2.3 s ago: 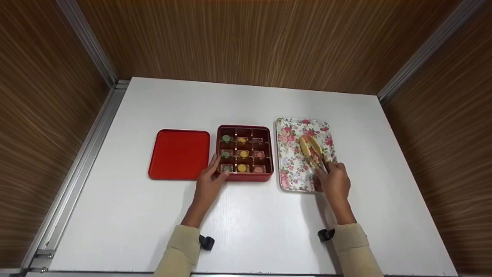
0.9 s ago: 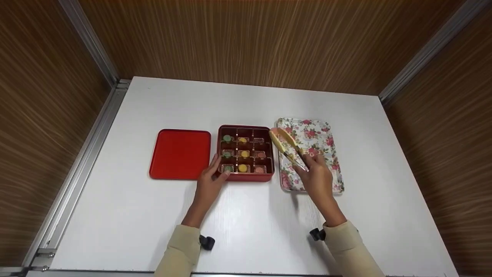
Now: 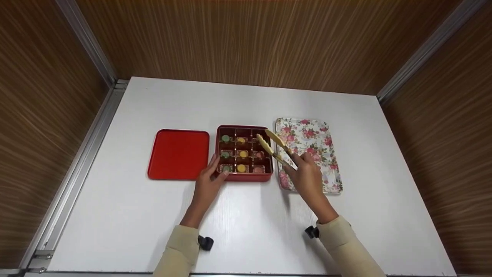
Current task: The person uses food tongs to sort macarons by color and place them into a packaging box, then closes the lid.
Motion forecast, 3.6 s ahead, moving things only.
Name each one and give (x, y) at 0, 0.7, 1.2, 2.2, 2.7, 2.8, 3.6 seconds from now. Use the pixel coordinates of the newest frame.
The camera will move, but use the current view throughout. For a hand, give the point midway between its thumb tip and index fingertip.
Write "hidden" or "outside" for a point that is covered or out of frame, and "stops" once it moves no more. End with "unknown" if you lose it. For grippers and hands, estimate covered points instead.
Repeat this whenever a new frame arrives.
yellow-tipped metal tongs: (280, 152) (299, 147) (333, 150) (356, 159) stops
left hand: (227, 162) (227, 162) (227, 162) (227, 162) (227, 162) (227, 162) (206, 161)
right hand: (290, 159) (307, 157) (339, 155) (361, 163) (358, 167) (358, 167) (329, 141)

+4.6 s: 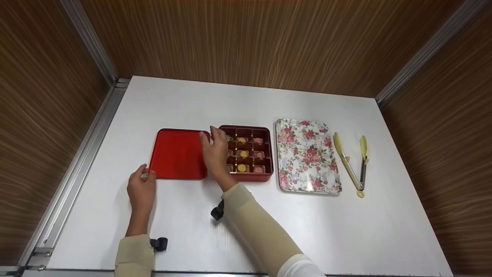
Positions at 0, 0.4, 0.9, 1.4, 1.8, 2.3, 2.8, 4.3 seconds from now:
red square box lid: (180, 154) (180, 154) (180, 154) (180, 153) (179, 154) (176, 153) (171, 154) (235, 136)
left hand: (153, 165) (152, 167) (153, 169) (153, 165) (156, 166) (150, 168) (146, 170) (210, 153)
right hand: (210, 128) (204, 131) (207, 137) (209, 137) (208, 139) (208, 138) (205, 139) (270, 120)

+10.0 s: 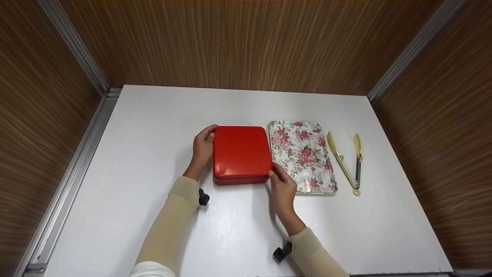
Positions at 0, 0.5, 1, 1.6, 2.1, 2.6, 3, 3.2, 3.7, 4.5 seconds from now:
left hand: (220, 127) (217, 128) (216, 130) (217, 130) (214, 127) (233, 147) (230, 147) unknown
right hand: (276, 165) (273, 166) (273, 167) (273, 166) (273, 148) (257, 130) (257, 130) (257, 130) (258, 141) (258, 146)

